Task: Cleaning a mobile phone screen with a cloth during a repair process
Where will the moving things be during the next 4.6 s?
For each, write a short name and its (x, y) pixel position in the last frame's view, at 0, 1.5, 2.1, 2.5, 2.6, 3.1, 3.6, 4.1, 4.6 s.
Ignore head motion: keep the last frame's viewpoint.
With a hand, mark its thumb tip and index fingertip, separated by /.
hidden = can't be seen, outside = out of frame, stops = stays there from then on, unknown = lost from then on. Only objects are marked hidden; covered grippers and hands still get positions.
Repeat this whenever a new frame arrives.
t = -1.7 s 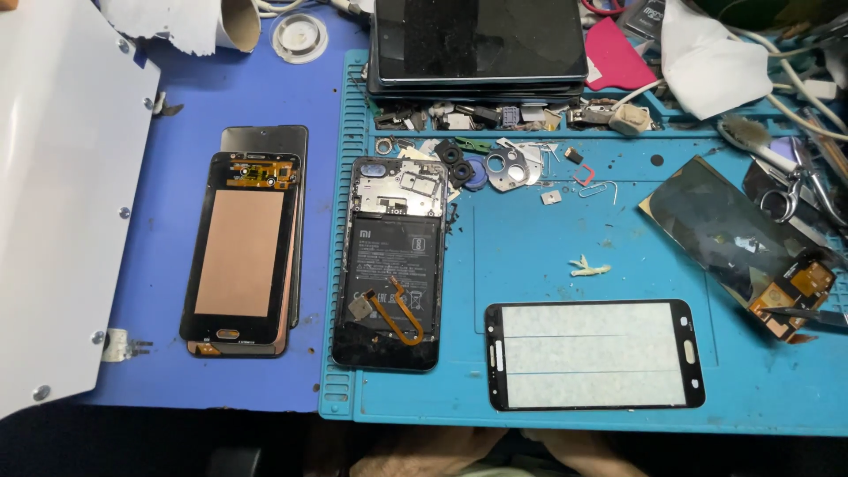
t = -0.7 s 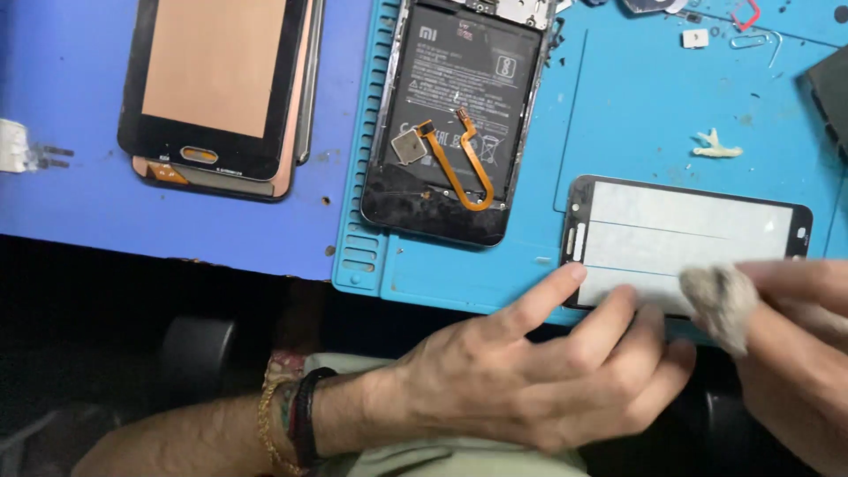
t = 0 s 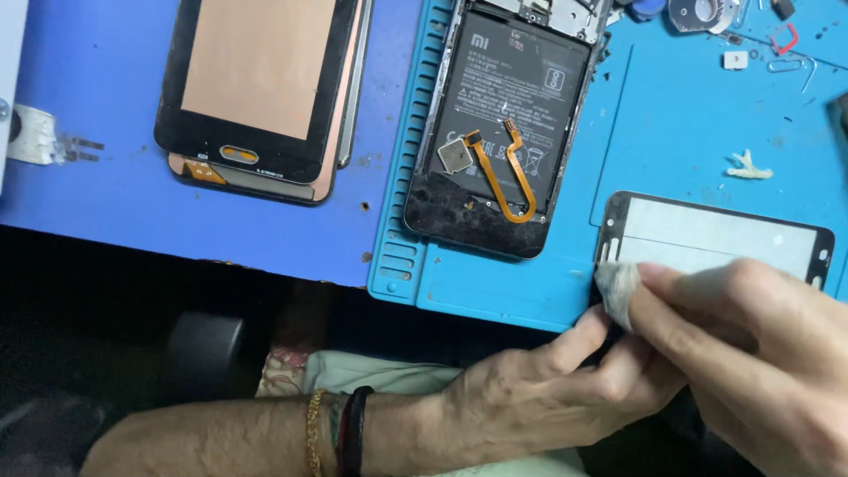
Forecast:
black-bordered phone front glass: (709, 262) (729, 264) (711, 264) (676, 254) (667, 253) (650, 254) (659, 266) (701, 329) (639, 341)
grey cleaning cloth: (619, 289) (641, 289) (843, 269) outside outside outside outside outside outside
left hand: (651, 380)/(692, 341) (649, 379)/(713, 345) (723, 399)/(771, 364) (796, 342)/outside (784, 343)/outside (824, 339)/outside (844, 365)/outside (830, 448)/outside outside
right hand: (664, 336)/(635, 271) (674, 339)/(649, 289) unknown

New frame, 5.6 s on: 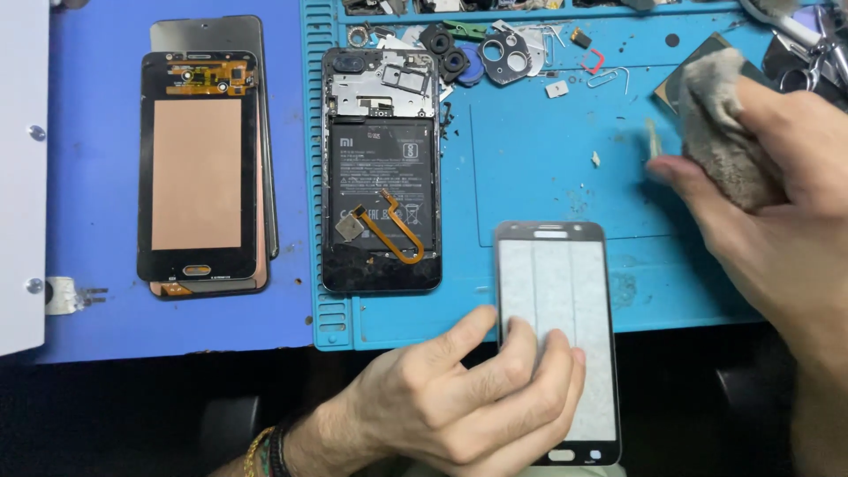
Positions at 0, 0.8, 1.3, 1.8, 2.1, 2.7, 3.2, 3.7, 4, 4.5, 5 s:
black-bordered phone front glass: (556, 342) (562, 335) (551, 314) (555, 319) (549, 318) (550, 319) (545, 320) (548, 323) (547, 329) stops
grey cleaning cloth: (722, 130) (701, 136) (715, 209) (726, 269) (633, 259) (611, 249) (603, 250) (614, 254) (603, 257) (569, 263) (589, 260)
left hand: (560, 380)/(567, 357) (572, 349)/(599, 328) (561, 332)/(595, 292) (573, 315)/(595, 289) (567, 320)/(592, 289) (569, 323)/(595, 288) (560, 333)/(589, 287) (560, 326)/(589, 287) (562, 335)/(586, 292) (565, 341)/(590, 298) (564, 346)/(592, 300)
right hand: (650, 160)/(697, 98) (623, 201)/(679, 103) unknown

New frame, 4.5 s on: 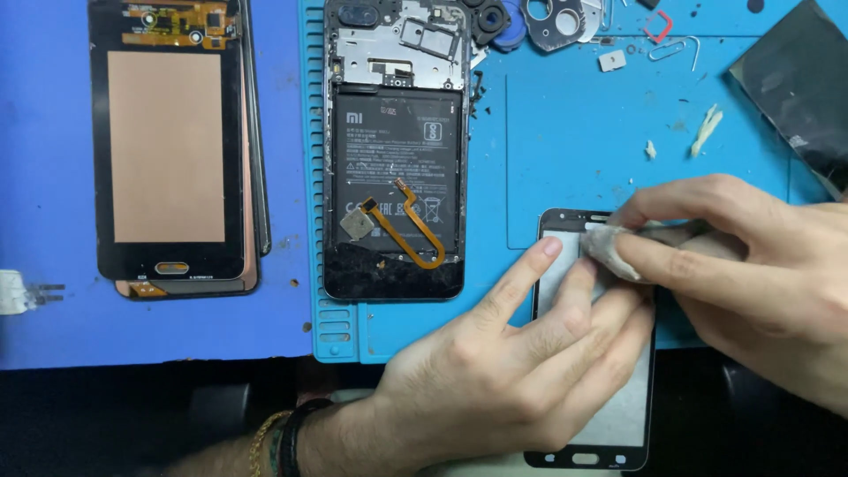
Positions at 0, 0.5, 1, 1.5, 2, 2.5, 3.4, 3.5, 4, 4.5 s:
grey cleaning cloth: (611, 249) (635, 248) (665, 243) (602, 238) (605, 235) (659, 242) (610, 230) (571, 227) (594, 231) (566, 243)
left hand: (615, 353)/(644, 300) (615, 360)/(645, 302) (618, 359)/(649, 302) (620, 362)/(651, 303) (617, 362)/(649, 304) (616, 364)/(649, 307) (606, 383)/(638, 320) (604, 379)/(633, 318) (599, 379)/(634, 314) (597, 368)/(627, 313)
right hand: (686, 246)/(626, 248) (686, 247)/(636, 241) (691, 243)/(642, 237) (677, 239)/(615, 230) (669, 229)/(612, 229) (677, 242)/(632, 235) (637, 217)/(597, 231) (629, 219)/(587, 223) (631, 218)/(583, 239) (622, 237)/(561, 240)

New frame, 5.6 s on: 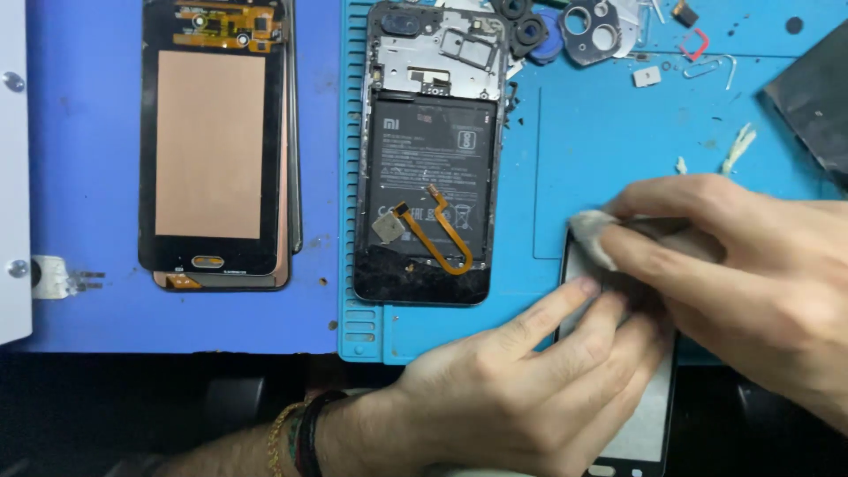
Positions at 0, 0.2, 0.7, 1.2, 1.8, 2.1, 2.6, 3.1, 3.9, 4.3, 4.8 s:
black-bordered phone front glass: (613, 350) (618, 353) (622, 354) (622, 353) (637, 360) (703, 405) (738, 442) outside (782, 377) (665, 295) (646, 306)
grey cleaning cloth: (594, 236) (680, 243) (643, 244) (649, 251) (735, 265) outside outside outside outside outside outside
left hand: (635, 393)/(667, 333) (630, 398)/(669, 332) (635, 405)/(671, 336) (637, 408)/(671, 339) (659, 408)/(682, 344) (715, 469)/(766, 406) outside unknown
right hand: (657, 249)/(621, 232) (709, 239)/(660, 242) (723, 253)/(662, 255) (727, 250)/(673, 249) (772, 273)/(728, 266) (814, 265)/(826, 213) outside/(845, 372) outside (784, 362)/(800, 381) outside (829, 334)/(831, 295)

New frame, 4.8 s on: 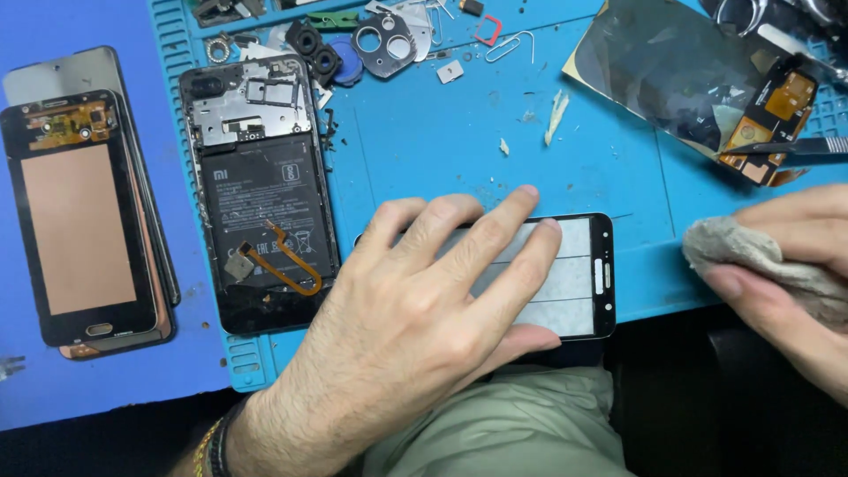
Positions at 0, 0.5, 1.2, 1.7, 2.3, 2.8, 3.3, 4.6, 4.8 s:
black-bordered phone front glass: (488, 284) (501, 283) (486, 268) (457, 276) (461, 281) stops
grey cleaning cloth: (742, 254) (719, 262) (653, 244) (630, 249) (601, 261) (594, 244) (575, 239) (574, 229) (625, 233)
left hand: (556, 345)/(541, 238) (567, 349)/(529, 248) (573, 366)/(503, 226) (551, 343)/(555, 281) (540, 327)/(556, 282) (540, 327)/(554, 279) (538, 328)/(552, 282) (536, 322)/(543, 284) (533, 324)/(542, 286)
right hand: (721, 279)/(718, 241) (696, 290)/(698, 250) (655, 270)/(633, 232) (638, 269)/(613, 237) (636, 258)/(593, 256) (624, 248)/(590, 239) (599, 245)/(573, 242) (633, 222)/(584, 234) (706, 230)/(610, 228)

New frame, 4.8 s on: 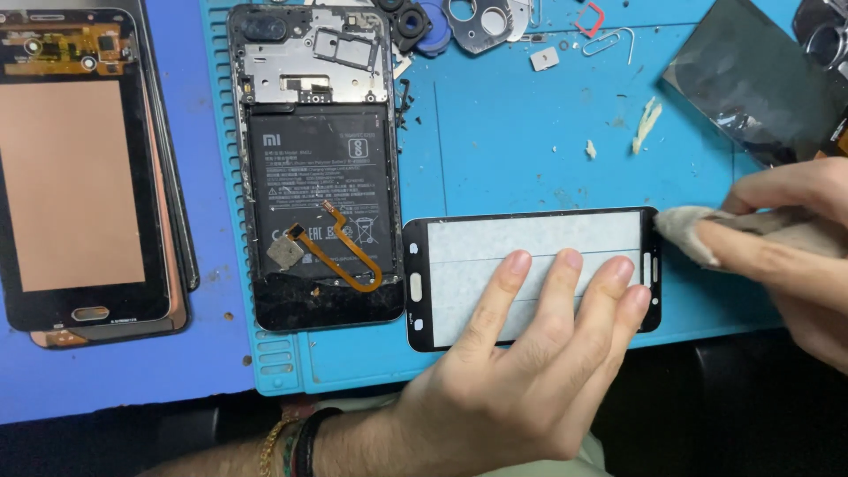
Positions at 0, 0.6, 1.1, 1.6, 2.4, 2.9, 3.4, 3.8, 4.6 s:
grey cleaning cloth: (689, 232) (684, 226) (638, 223) (654, 222) (637, 226) (619, 224) (597, 232) (667, 225) (584, 228)
left hand: (632, 329)/(642, 288) (632, 337)/(645, 293) (637, 331)/(645, 292) (637, 330)/(647, 293) (629, 339)/(644, 293) (632, 345)/(648, 303) (622, 360)/(646, 300) (633, 352)/(650, 305) (614, 369)/(646, 300)
right hand: (776, 235)/(679, 226) (747, 231)/(663, 221) (722, 221)/(656, 221) (722, 219)/(655, 217) (706, 232)/(637, 230) (715, 232)/(640, 233) (693, 235)/(626, 230) (716, 224)/(645, 219) (653, 236)/(579, 223)

